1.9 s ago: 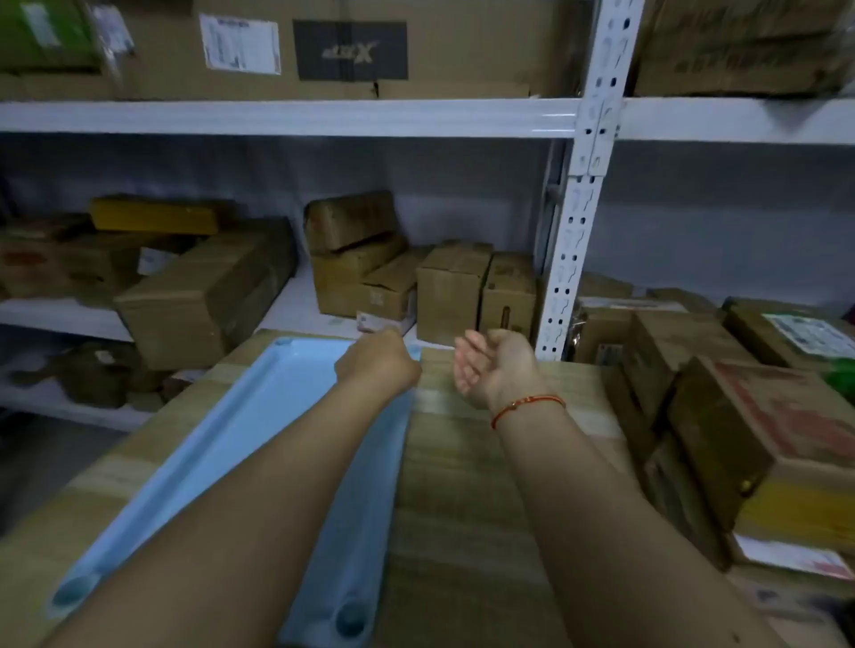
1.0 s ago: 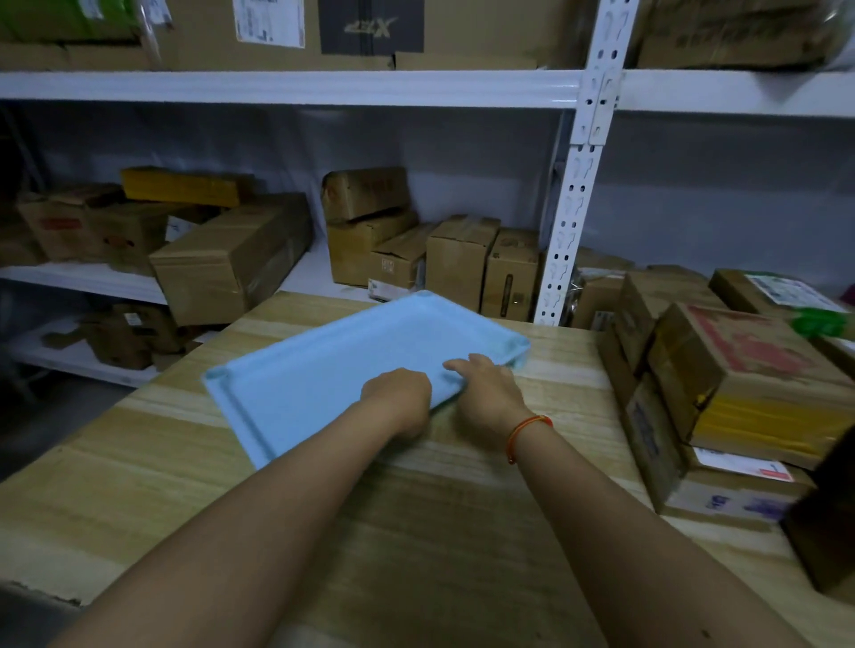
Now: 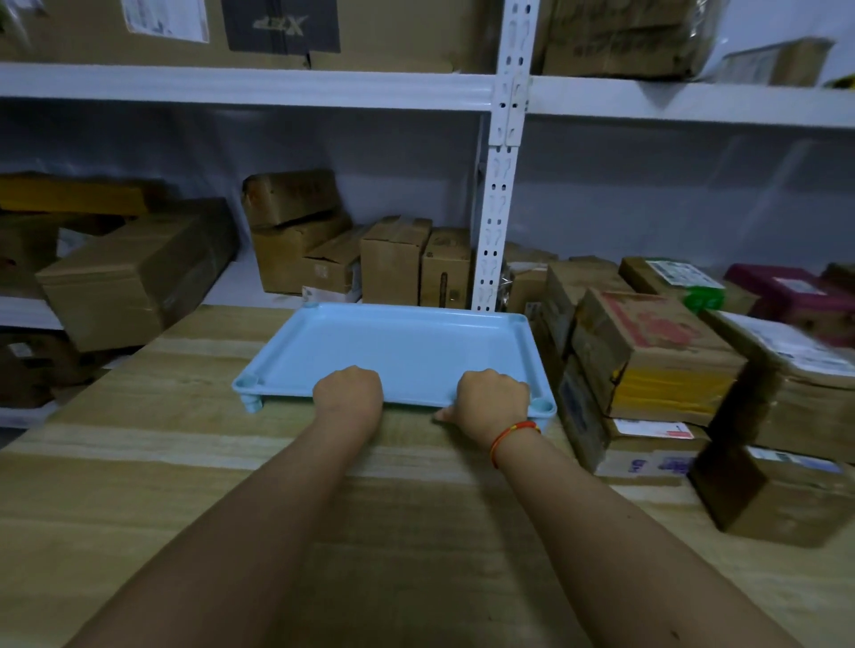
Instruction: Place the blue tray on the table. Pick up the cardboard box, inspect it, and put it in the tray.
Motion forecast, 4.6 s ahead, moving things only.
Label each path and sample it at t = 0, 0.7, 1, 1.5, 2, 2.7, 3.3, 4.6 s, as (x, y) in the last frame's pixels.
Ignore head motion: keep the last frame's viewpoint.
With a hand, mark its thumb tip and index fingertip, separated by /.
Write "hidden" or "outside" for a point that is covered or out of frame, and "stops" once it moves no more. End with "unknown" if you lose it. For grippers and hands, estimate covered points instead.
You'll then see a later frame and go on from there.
cardboard box with yellow tape and red print: (655, 354) (655, 354) (655, 354) (636, 352) (615, 322) (509, 292) (521, 294) (479, 312)
left hand: (354, 389)/(358, 388) (376, 395)/(380, 396) (502, 326)/(506, 320) (620, 316)/(597, 332) (577, 275)/(577, 299) (464, 303)/(505, 313) (471, 324)/(484, 328) (515, 336)/(425, 261)
right hand: (436, 408)/(467, 393) (452, 399)/(472, 385) (534, 314)/(536, 301) (692, 340)/(717, 356) (715, 290)/(719, 257) (599, 276)/(639, 236) (558, 266)/(535, 272) (462, 353)/(550, 294)

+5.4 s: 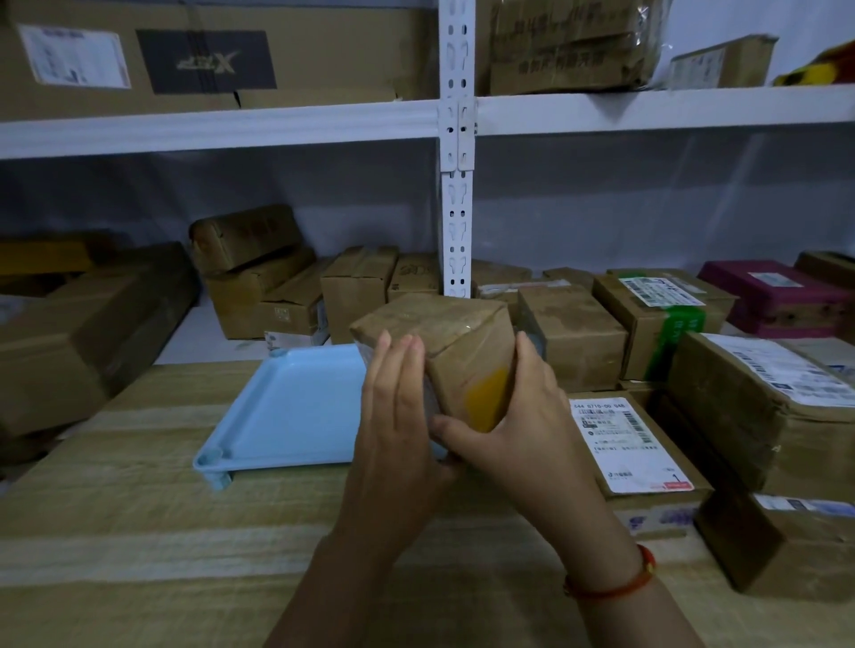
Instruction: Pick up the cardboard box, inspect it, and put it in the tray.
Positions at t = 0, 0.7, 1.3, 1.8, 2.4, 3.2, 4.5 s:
cardboard box with yellow tape and red print: (438, 358) (470, 342) (415, 356) (424, 368) (400, 372) (369, 354) (319, 356)
left hand: (473, 427)/(415, 334) (432, 385)/(385, 352) (458, 395)/(339, 322) (472, 436)/(353, 340) (415, 419)/(384, 372) (298, 352)/(309, 354) (284, 386)/(284, 379)
right hand: (423, 417)/(515, 318) (453, 428)/(540, 347) (473, 445)/(521, 364) (494, 423)/(493, 354) (524, 378)/(514, 359) (382, 386)/(430, 345) (353, 380)/(381, 366)

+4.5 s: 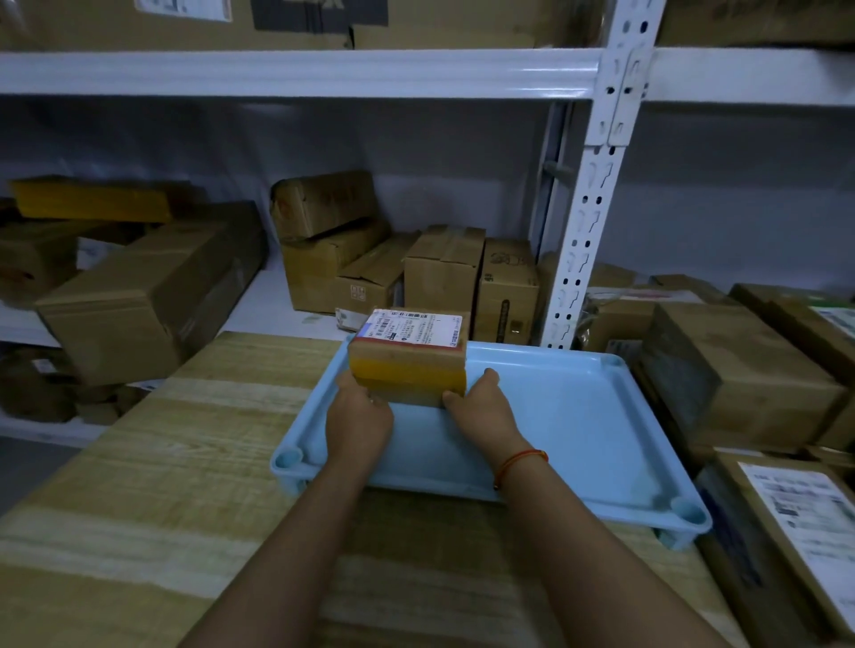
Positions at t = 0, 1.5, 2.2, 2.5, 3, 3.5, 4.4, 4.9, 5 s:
worn cardboard box with clear tape and white label: hidden outside outside (735, 413) (668, 404) (668, 440) (690, 450) (703, 491) (706, 483)
left hand: (371, 385)/(370, 376) outside outside (730, 431)/(715, 425) (644, 449)/(597, 401) (669, 399)/(633, 434) (697, 496)/(599, 418) (731, 601)/(614, 381) (755, 588)/(628, 382)
right hand: (446, 388)/(475, 373) outside outside outside (734, 507)/(815, 437) outside outside/(811, 481) outside/(831, 399) outside/(848, 406)

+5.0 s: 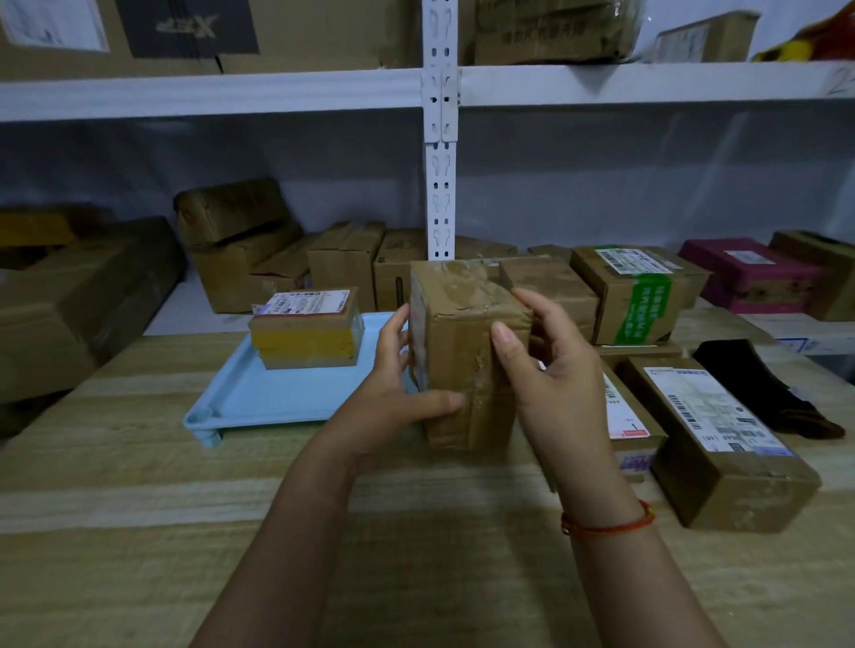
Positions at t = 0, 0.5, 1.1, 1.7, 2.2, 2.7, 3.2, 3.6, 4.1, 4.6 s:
worn cardboard box with clear tape and white label: (466, 354) (439, 333) (457, 351) (449, 321) (440, 321) (436, 319) (418, 326) (416, 334) (380, 330) (404, 337)
left hand: (470, 397)/(422, 300) (411, 282)/(416, 262) (394, 303)/(422, 293) (415, 338)/(398, 283) (404, 325)/(385, 297) (429, 325)/(356, 303) (395, 329)/(359, 325) (368, 329)/(394, 330) (355, 345)/(427, 347) (358, 347)/(396, 341)
right hand: (496, 323)/(508, 283) (480, 358)/(488, 328) (474, 359)/(489, 313) (463, 368)/(483, 330) (464, 378)/(479, 348) (427, 399)/(434, 345) (495, 356)/(486, 337) (506, 360)/(514, 333) (495, 364)/(498, 343) (475, 330)/(437, 343)

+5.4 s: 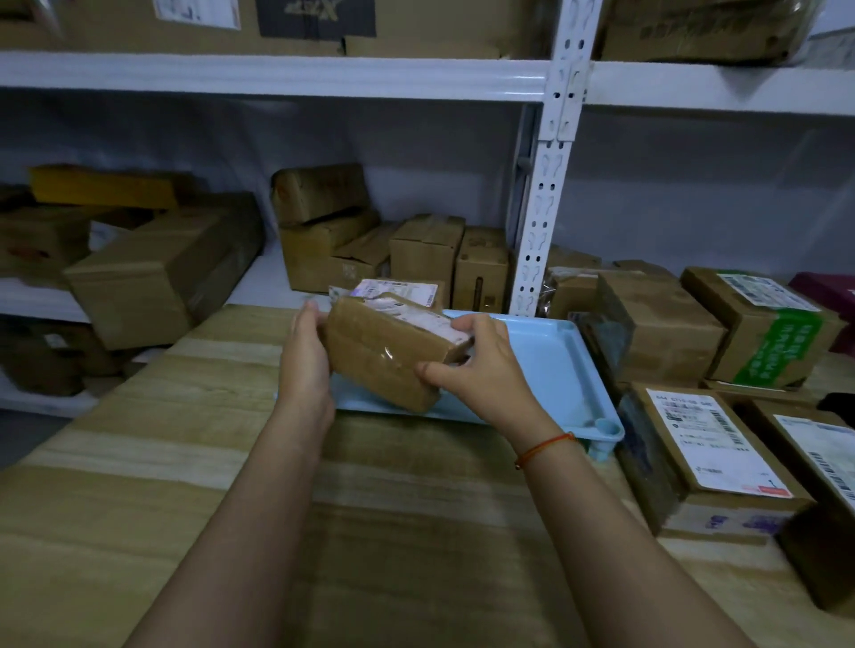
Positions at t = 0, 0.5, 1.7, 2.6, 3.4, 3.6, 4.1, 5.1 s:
worn cardboard box with clear tape and white label: (394, 350) (373, 357) stops
long cardboard box with blue-and-white label: (815, 494) (815, 494) (815, 494) (805, 482) (578, 324) (547, 323) (561, 331) (555, 348)
left hand: (314, 300)/(341, 305) (302, 335)/(323, 346) (523, 328)/(501, 310) (820, 445)/(811, 440) (598, 335)/(585, 333) (547, 327)/(542, 330) (514, 323)/(524, 323) (479, 314)/(512, 320)
right hand: (419, 364)/(449, 323) (403, 368)/(427, 318) (552, 377)/(561, 359) outside (594, 419)/(710, 348) (555, 429)/(673, 355) (586, 394)/(638, 356) (644, 380)/(586, 383)

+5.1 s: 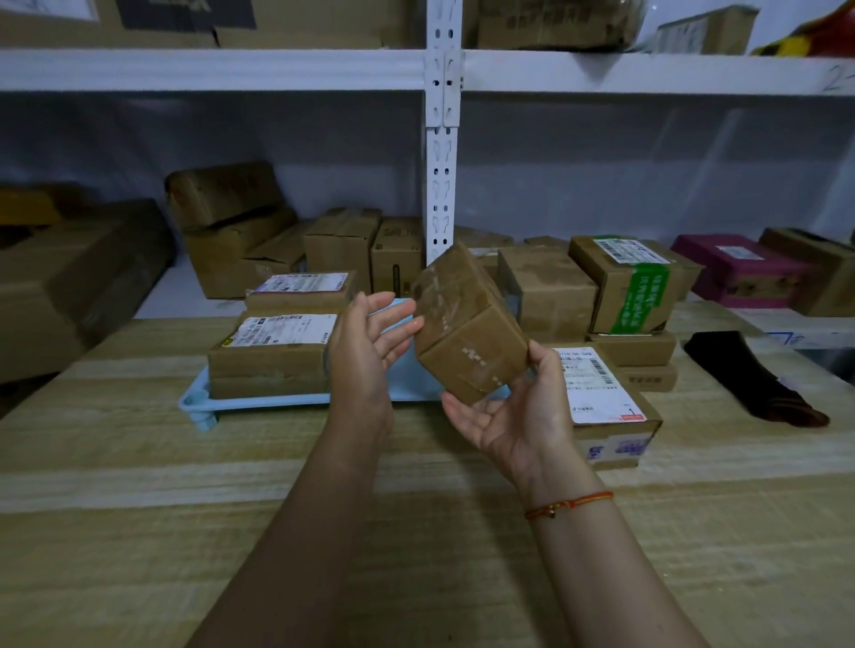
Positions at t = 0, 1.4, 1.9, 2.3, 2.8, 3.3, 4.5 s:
long cardboard box with blue-and-white label: (465, 323) (444, 312) (436, 315) (432, 317) (446, 305) (427, 311) (432, 306)
left hand: (361, 294)/(396, 297) (391, 312)/(408, 315) (433, 320)/(379, 306) (446, 347)/(383, 285) (451, 365)/(404, 288) (440, 372)/(391, 318) (417, 340)/(401, 330)
right hand: (517, 337)/(475, 348) (457, 368)/(480, 331) (430, 416)/(497, 334) (433, 401)/(495, 330) (456, 389)/(504, 317) (464, 384)/(507, 321) (466, 308)/(498, 344)

